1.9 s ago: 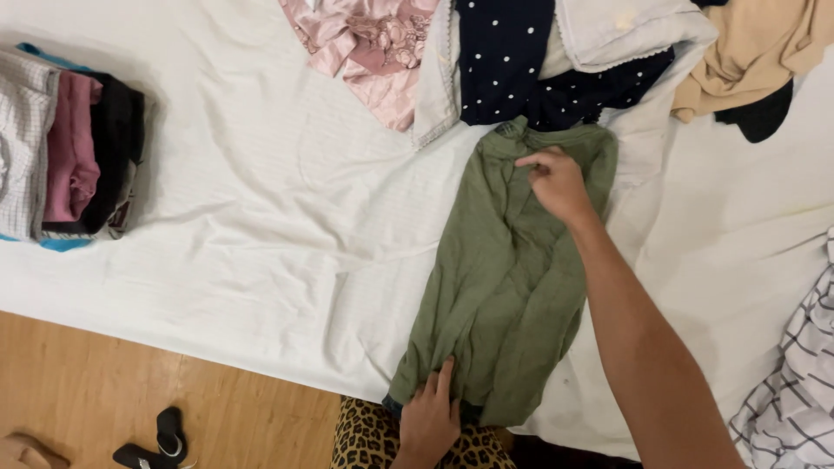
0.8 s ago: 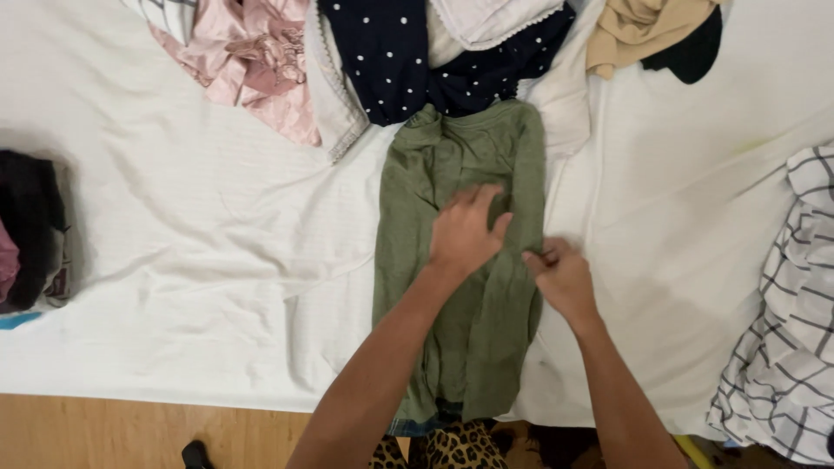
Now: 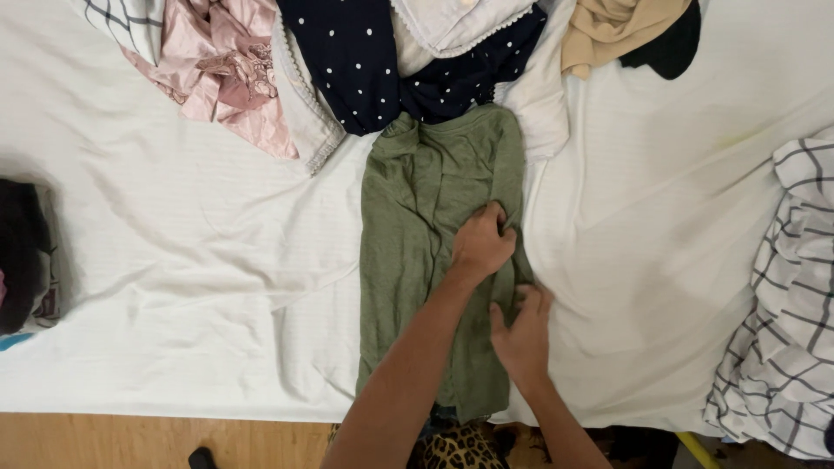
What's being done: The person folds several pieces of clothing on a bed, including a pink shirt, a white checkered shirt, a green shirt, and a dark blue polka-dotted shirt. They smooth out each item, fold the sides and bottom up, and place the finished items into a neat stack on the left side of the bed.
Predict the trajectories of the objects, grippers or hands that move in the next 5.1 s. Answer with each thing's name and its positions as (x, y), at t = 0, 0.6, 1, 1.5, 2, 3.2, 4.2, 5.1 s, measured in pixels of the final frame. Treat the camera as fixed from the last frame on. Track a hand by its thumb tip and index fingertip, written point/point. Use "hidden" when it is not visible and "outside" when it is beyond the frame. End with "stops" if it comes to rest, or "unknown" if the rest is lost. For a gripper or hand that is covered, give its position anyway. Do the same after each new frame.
olive green shirt: (440, 261) (444, 259) (449, 260) (422, 272) (423, 265) (422, 267) (426, 231) (436, 318)
left hand: (508, 231)/(499, 222) (519, 225)/(505, 222) (511, 242)/(506, 211) (483, 236)/(481, 213) (448, 236)/(440, 199) (385, 390)/(336, 358) (360, 280)/(344, 252) (458, 344)/(449, 346)
right hand: (492, 305)/(519, 287) (511, 303)/(517, 306) (482, 318)/(511, 309) (470, 397)/(483, 373) (429, 381)/(425, 360) (417, 402)/(424, 373) (469, 311)/(475, 272) (490, 371)/(470, 343)

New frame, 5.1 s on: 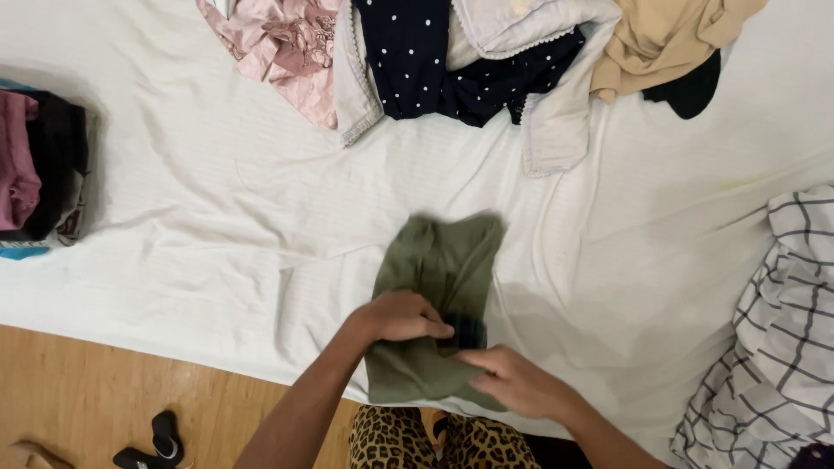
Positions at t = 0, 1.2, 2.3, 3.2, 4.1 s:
olive green shirt: (433, 306) (480, 281) (123, 317) outside outside
left hand: (450, 334)/(439, 337) (481, 352)/(479, 319) outside outside (267, 135)/(284, 130)
right hand: (475, 364)/(460, 336) (457, 315)/(475, 280) (35, 354)/(70, 280) outside (366, 90)/(381, 55)

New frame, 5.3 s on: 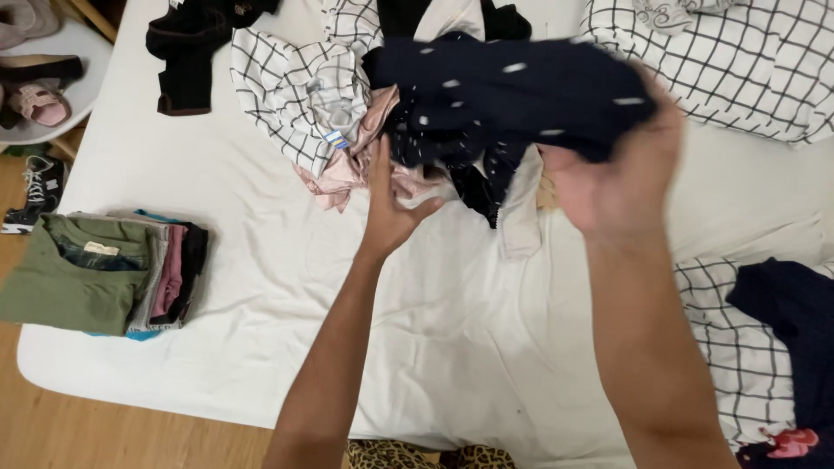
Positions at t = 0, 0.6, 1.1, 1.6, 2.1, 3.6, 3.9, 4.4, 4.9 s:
navy polka-dot shirt: (502, 104) (513, 242) (446, 292) (452, 311) (401, 342) (383, 288) (396, 289) (409, 306) (416, 264)
left hand: (441, 197)/(381, 136) (432, 251)/(456, 222) (430, 235)/(410, 173) (422, 335)/(468, 301) (400, 373)/(449, 347) (309, 241)/(245, 233) (473, 328)/(404, 249) (436, 283)/(427, 286) (359, 259)/(351, 249)
right hand: (626, 97)/(613, 61) (684, 172)/(774, 72) (466, 383)/(469, 282) (511, 302)/(491, 285) (447, 317)/(436, 297) (482, 269)/(470, 257) (472, 284)/(454, 263) (491, 276)/(498, 220) (510, 263)/(519, 245)

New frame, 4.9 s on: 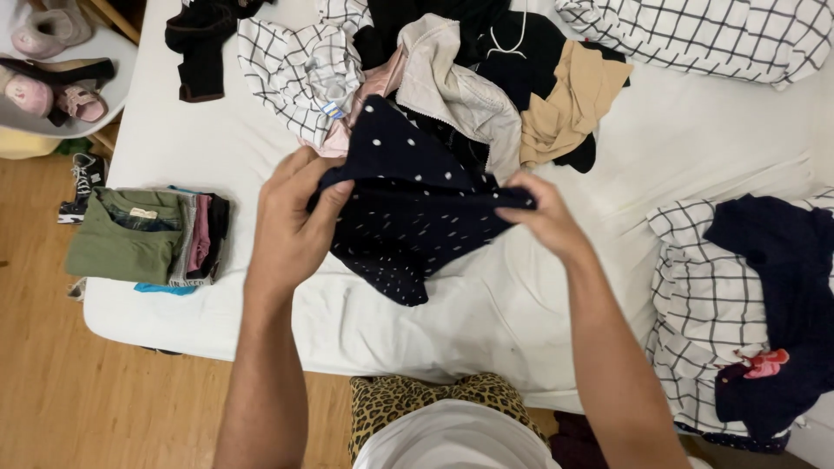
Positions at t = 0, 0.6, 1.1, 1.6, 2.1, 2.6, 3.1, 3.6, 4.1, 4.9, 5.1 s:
navy polka-dot shirt: (410, 208) (460, 197) (442, 224) (440, 229) (435, 225) (451, 286) (439, 275) (438, 271) (428, 269) (438, 249) (434, 246)
left hand: (354, 182)/(347, 177) (347, 189)/(370, 145) (385, 261)/(382, 249) (381, 248)/(379, 242) (375, 262)/(370, 240) (349, 320)/(355, 321) (370, 197)/(374, 192) (395, 190)/(378, 193) (405, 224)/(387, 217) (393, 162)/(386, 155) (373, 175)/(362, 173)
right hand: (500, 213)/(508, 197) (581, 183)/(579, 201) (524, 239)/(527, 233) (534, 253)/(523, 238) (538, 241)/(538, 231) (568, 334)/(577, 345) (521, 204)/(515, 196) (502, 208)/(494, 197) (461, 213)/(475, 210) (481, 168)/(483, 157) (488, 186)/(493, 175)

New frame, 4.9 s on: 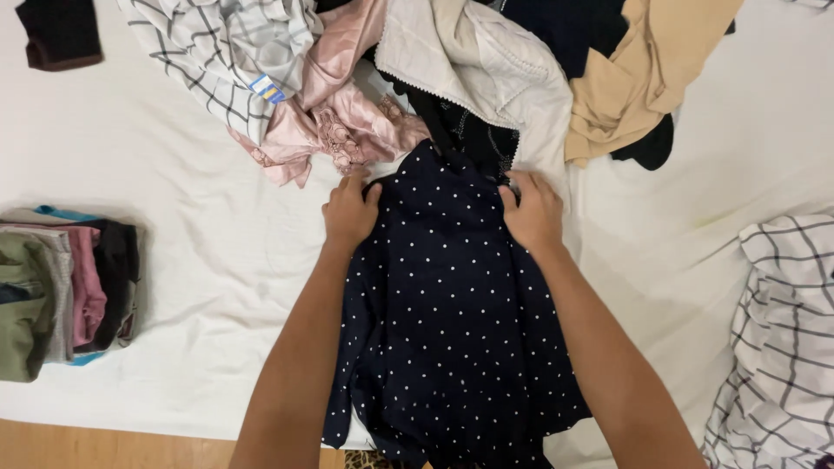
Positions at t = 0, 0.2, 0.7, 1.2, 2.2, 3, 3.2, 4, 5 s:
navy polka-dot shirt: (450, 313) (444, 302) (436, 286) (429, 290) (420, 278) (444, 286) (443, 284) (452, 293) (441, 294)
left hand: (378, 188)/(367, 176) (352, 208)/(337, 203) (298, 196)/(298, 196) (284, 267)/(274, 267) (205, 266)/(207, 274) (352, 290)/(332, 250) (335, 282)/(325, 250) (373, 369)/(349, 374) (367, 334)/(360, 327)
right hand: (507, 189)/(509, 173) (516, 209)/(522, 190) (529, 170)/(537, 163) (364, 243)/(350, 218) (314, 258)/(309, 203) (412, 246)/(407, 226) (407, 264)/(423, 234) (378, 323)/(360, 318) (426, 300)/(454, 274)

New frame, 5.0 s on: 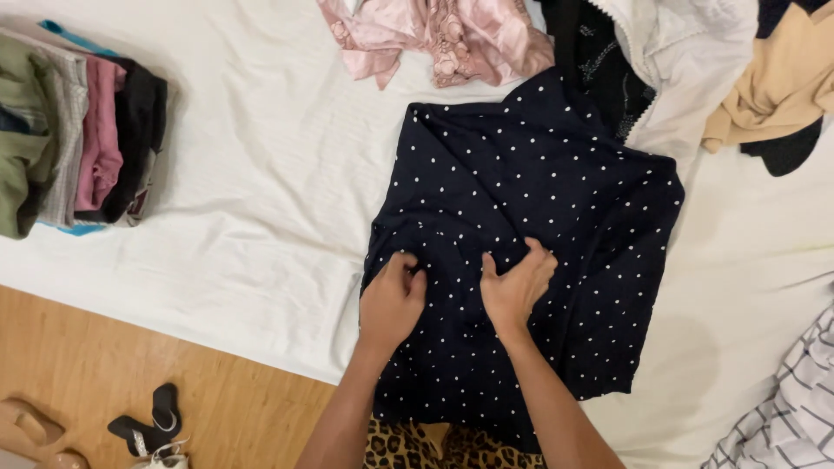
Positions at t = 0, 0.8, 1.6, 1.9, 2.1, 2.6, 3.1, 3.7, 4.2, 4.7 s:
left hand: (420, 274)/(413, 265) (439, 191)/(444, 155) (394, 196)/(382, 175) (426, 212)/(417, 194) (507, 241)/(508, 216) (619, 255)/(644, 233) (626, 286)/(649, 253) (646, 298)/(649, 287) (663, 233)/(703, 210) (695, 236)/(697, 218)
right hand: (487, 256)/(532, 236) (561, 249)/(570, 247) (388, 330)/(382, 304) (461, 267)/(454, 254) (578, 251)/(580, 237) (653, 317)/(649, 314) (715, 304)/(716, 301) (569, 393)/(579, 401) (736, 318)/(767, 309) (782, 373)/(787, 372)

